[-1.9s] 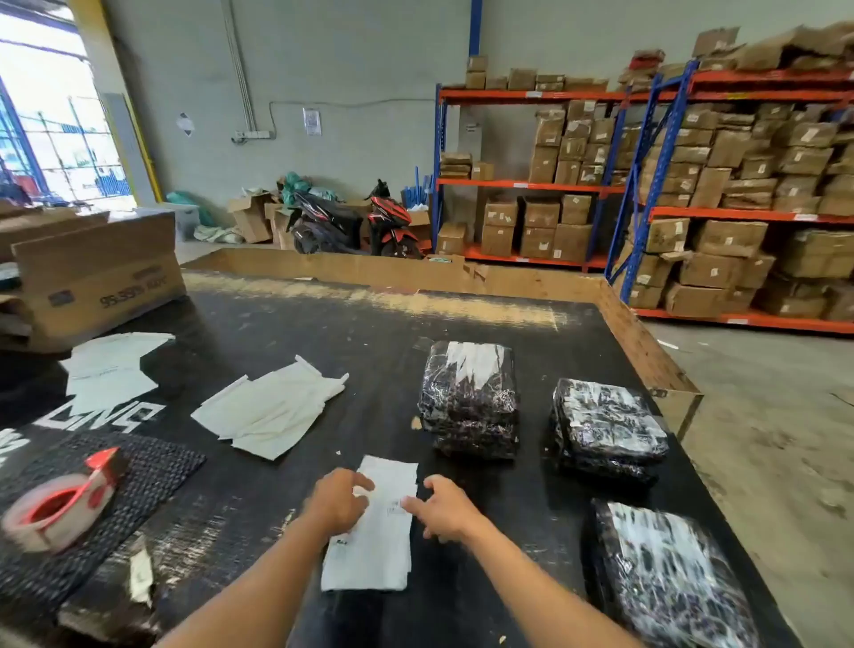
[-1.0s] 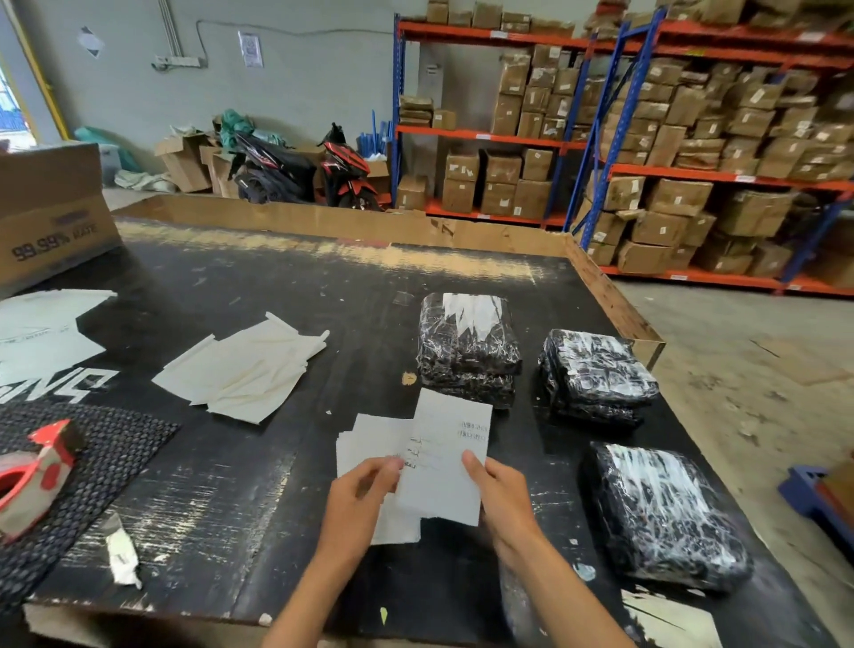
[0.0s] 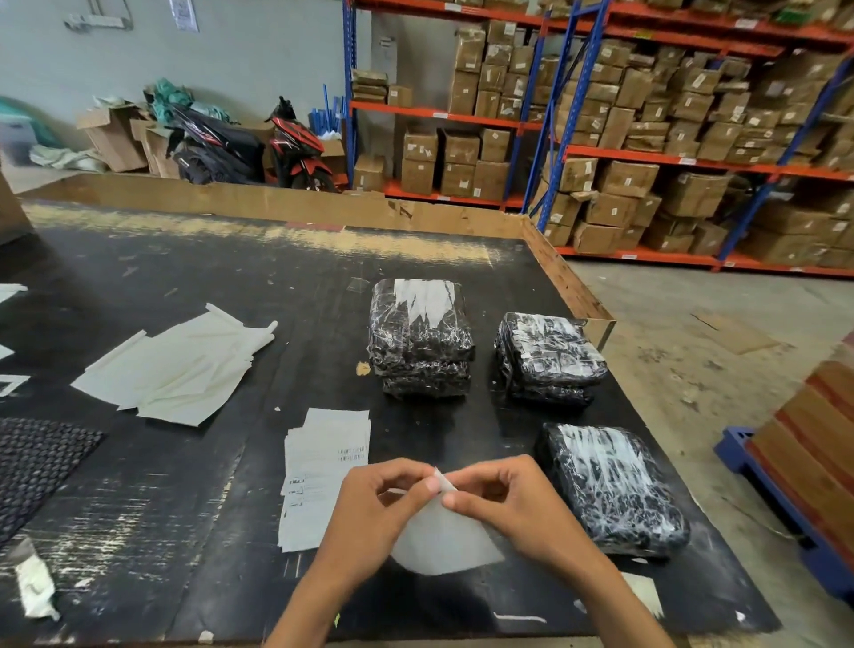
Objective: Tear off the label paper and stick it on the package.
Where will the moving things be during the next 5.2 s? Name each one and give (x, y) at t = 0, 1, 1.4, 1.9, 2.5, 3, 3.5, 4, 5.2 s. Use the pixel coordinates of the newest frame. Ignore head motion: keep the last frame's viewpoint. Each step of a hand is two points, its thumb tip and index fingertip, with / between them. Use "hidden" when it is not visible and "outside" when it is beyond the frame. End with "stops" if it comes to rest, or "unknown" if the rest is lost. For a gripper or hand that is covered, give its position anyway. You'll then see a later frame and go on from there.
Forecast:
white shipping label: (447, 534) (493, 453) (469, 438) (429, 451) (416, 424) (402, 395) (439, 357) (448, 329) (424, 301)
white label backing paper: hidden (389, 455) (328, 389) (330, 381) (345, 376) stops
left hand: (438, 480)/(443, 484) (325, 442)/(332, 447) (296, 393)/(286, 383) (318, 375)/(320, 368) (398, 391)/(403, 422) (385, 378)/(388, 384) (402, 341)/(403, 348) (412, 323)/(408, 321) (398, 301)/(384, 284)
right hand: (436, 492)/(429, 484) (548, 437)/(535, 438) (524, 421)/(511, 426) (478, 422)/(467, 426) (435, 418)/(429, 422) (424, 483)/(421, 439) (472, 364)/(469, 360) (479, 327)/(474, 327) (438, 314)/(448, 298)

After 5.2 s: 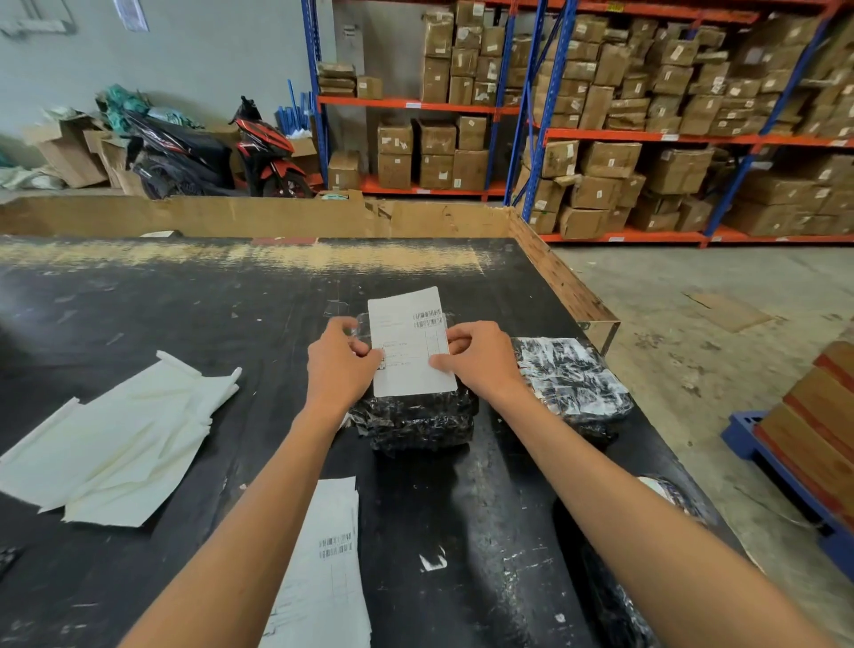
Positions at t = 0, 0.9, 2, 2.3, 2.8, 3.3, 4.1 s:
white shipping label: (410, 342) (406, 339) (405, 342) (405, 342) (411, 345) (428, 356) (527, 414)
black plastic-wrapped package: (411, 374) (411, 374) (411, 374) (411, 374) (411, 374) (430, 368) (530, 425)
left hand: (378, 347)/(359, 325) (413, 390)/(393, 319) (378, 332)/(386, 314) (370, 328)/(376, 311) (383, 324)/(379, 311) (396, 362)/(378, 357) (432, 404)/(390, 376)
right hand: (429, 359)/(439, 336) (434, 331)/(429, 320) (421, 329)/(433, 325) (430, 321)/(437, 321) (429, 316)/(445, 311) (432, 382)/(445, 361) (492, 453)/(513, 389)

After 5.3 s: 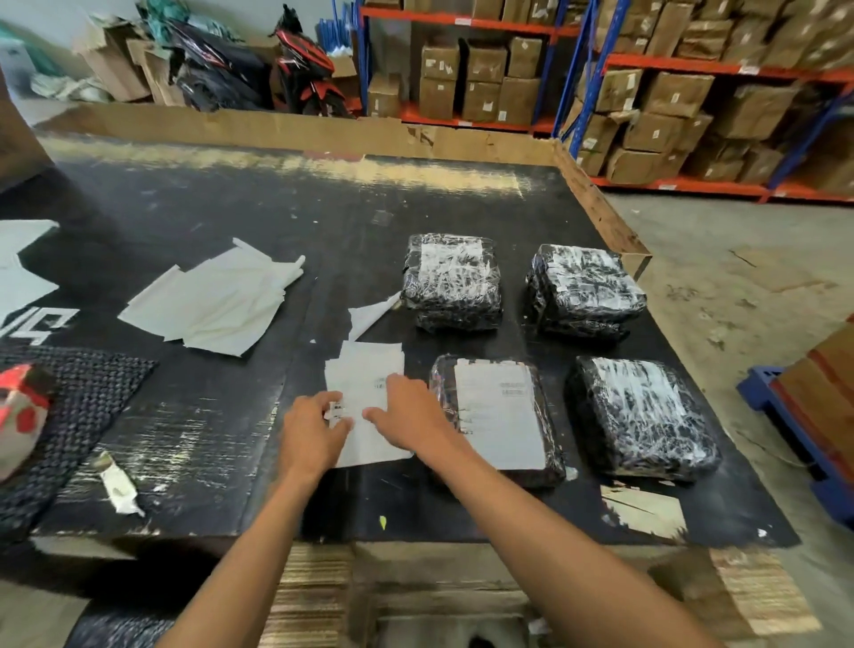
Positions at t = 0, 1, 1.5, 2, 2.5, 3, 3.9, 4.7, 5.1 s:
white shipping label: (364, 412) (367, 397) (394, 388) (387, 337) (399, 390) (435, 311) (408, 412) stops
left hand: (350, 421)/(340, 399) (346, 407)/(329, 393) (344, 360)/(347, 349) (342, 359)/(345, 351) (358, 343)/(348, 321) (372, 360)/(384, 354) (394, 362)/(400, 375) stops
right hand: (367, 411)/(389, 395) (391, 380)/(388, 387) (393, 370)/(409, 378) (422, 350)/(419, 347) (401, 373)/(390, 362) (441, 317)/(440, 299) (408, 379)/(401, 372) (403, 374)/(406, 379) (404, 369)/(404, 379)

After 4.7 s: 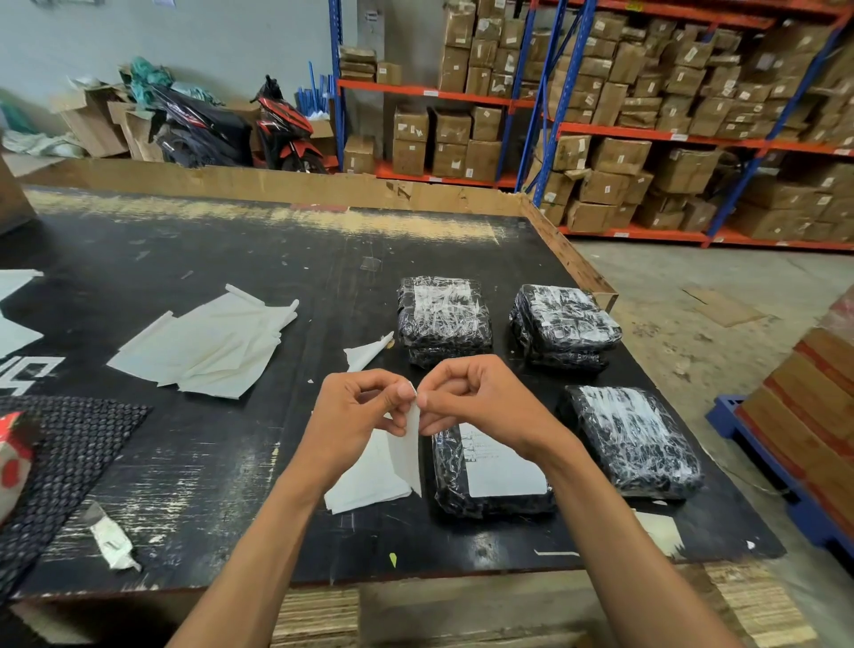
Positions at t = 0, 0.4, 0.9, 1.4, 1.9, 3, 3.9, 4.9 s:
white shipping label: (407, 445) (406, 446) (410, 447) (429, 381) (493, 369) (458, 336) (576, 376) (635, 424)
white label backing paper: hidden hidden hidden (387, 365) (349, 363) (371, 351) stops
left hand: (416, 384)/(420, 399) (414, 386)/(415, 398) (418, 387)/(425, 399) (380, 386)/(384, 404) (307, 367)/(297, 376) (369, 302)/(369, 334) (550, 366)/(553, 377) (612, 421)/(608, 426)
right hand: (420, 400)/(420, 405) (419, 395)/(419, 406) (419, 398)/(419, 410) (461, 374)/(452, 381) (555, 373)/(549, 378) (503, 316)/(504, 327) (602, 388)/(595, 385) (652, 425)/(665, 424)

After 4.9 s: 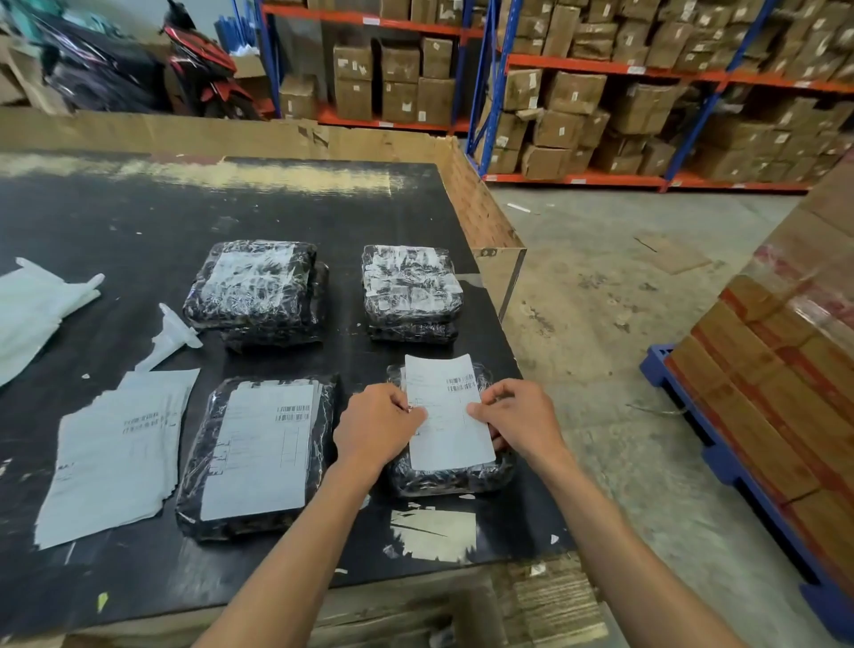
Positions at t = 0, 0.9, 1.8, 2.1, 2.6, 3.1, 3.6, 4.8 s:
left hand: (418, 411)/(408, 418) (416, 374)/(414, 358) (440, 387)/(415, 353) (427, 399)/(409, 358) (447, 443)/(412, 366) (436, 438)/(406, 374) (400, 390)/(402, 367) (113, 437)/(71, 414)
right hand: (471, 411)/(484, 408) (457, 352)/(488, 354) (448, 397)/(470, 363) (461, 418)/(471, 362) (462, 465)/(459, 378) (465, 439)/(468, 379) (435, 394)/(444, 374) (149, 396)/(167, 397)

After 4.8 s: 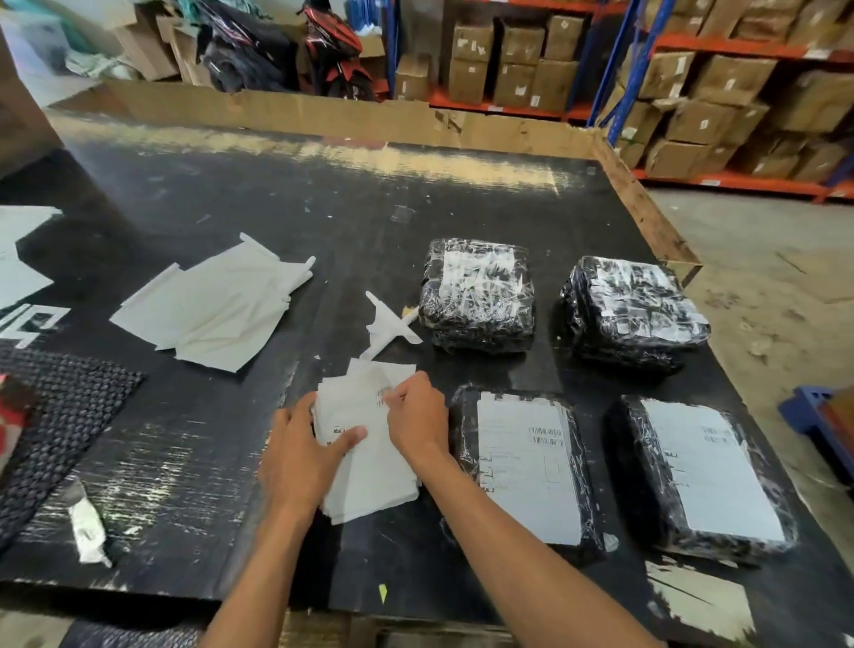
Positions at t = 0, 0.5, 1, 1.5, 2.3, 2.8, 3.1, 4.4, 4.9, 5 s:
white shipping label: (366, 438) (388, 392) (395, 363) (427, 350) (410, 389) (389, 407) (384, 403) (471, 323) (454, 328) (455, 328)
white label backing paper: hidden hidden hidden hidden hidden hidden hidden (331, 317) (373, 319) (370, 307)
left hand: (365, 425)/(323, 395) (341, 395)/(310, 373) (334, 381)/(363, 398) (357, 386)/(375, 392) (372, 380)/(386, 382) (385, 371)/(398, 381) (392, 365)/(401, 374) (306, 308)/(293, 316) (375, 325)/(358, 312) (377, 310)/(360, 299)
right hand: (392, 389)/(402, 392) (423, 356)/(427, 389) (430, 334)/(427, 359) (465, 324)/(458, 355) (429, 331)/(470, 285) (391, 387)/(393, 384) (395, 384)/(393, 388) (549, 327)/(543, 332) (536, 320)/(530, 332) (535, 320)/(529, 332)

